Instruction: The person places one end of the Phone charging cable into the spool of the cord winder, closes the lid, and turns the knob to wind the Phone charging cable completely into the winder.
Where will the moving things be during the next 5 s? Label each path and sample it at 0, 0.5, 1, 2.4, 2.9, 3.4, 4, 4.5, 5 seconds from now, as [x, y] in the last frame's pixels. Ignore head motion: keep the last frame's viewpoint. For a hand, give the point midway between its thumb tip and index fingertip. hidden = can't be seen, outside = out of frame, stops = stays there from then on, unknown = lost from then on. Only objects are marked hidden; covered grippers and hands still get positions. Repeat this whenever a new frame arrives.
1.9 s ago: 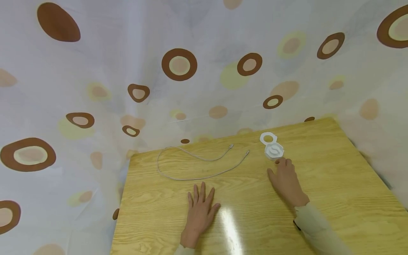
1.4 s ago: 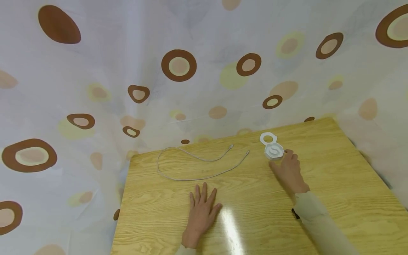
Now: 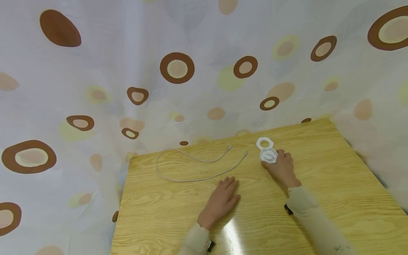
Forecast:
white hexagonal cord winder with hinged lid: [268, 154] [266, 158] [265, 161] [260, 169] [259, 173] [258, 177] [256, 181] [254, 185] [252, 188]
left hand: [241, 185] [250, 178] [259, 166] [259, 170] [257, 174] [258, 178] [255, 181] [254, 185] [251, 189]
right hand: [271, 156] [269, 161] [269, 162] [266, 168] [263, 174] [263, 177] [261, 180] [259, 184] [258, 188]

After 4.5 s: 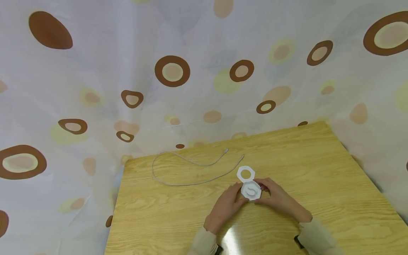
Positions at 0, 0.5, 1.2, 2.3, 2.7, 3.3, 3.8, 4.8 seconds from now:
left hand: [250, 188] [248, 193] [247, 194] [247, 191] [247, 191] [247, 192] [246, 192] [240, 185]

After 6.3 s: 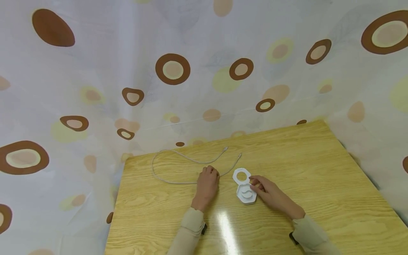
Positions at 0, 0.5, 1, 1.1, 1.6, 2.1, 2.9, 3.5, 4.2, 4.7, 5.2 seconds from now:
left hand: [222, 174] [223, 176] [225, 178] [225, 179] [228, 180] [228, 182] [238, 184] [237, 188] [238, 190] stops
right hand: [253, 180] [253, 179] [250, 177] [247, 177] [238, 176] [243, 179] [243, 185] [250, 184] [253, 188] stops

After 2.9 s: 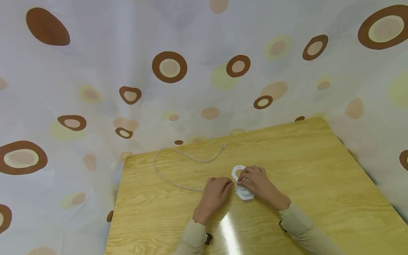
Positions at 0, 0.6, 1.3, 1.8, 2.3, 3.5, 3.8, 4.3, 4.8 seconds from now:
right hand: [242, 182] [249, 181] [252, 185] stops

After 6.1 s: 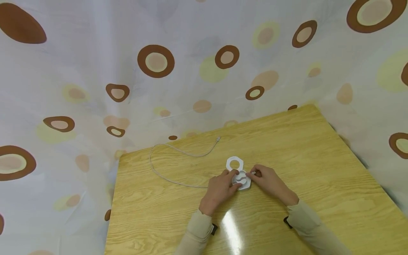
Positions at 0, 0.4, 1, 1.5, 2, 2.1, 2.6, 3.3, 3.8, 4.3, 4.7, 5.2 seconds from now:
left hand: [243, 177] [239, 177] [245, 175] [245, 175] [245, 175] [245, 174] [245, 174] [245, 174] [245, 174] [245, 174] [245, 175] [235, 168]
right hand: [251, 173] [252, 174] [252, 174] [251, 175] [251, 175] [252, 175] [253, 176] [257, 174] [258, 174] [258, 173] [258, 172] [258, 162]

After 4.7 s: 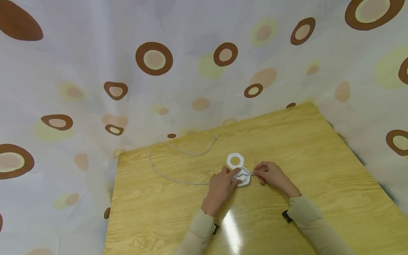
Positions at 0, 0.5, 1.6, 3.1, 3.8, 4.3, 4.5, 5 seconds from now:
left hand: [244, 173] [234, 166] [230, 164] [234, 175] [237, 172] [237, 172] [237, 172] [239, 169]
right hand: [257, 170] [256, 161] [247, 157] [253, 170] [252, 170] [251, 170] [252, 171] [255, 168]

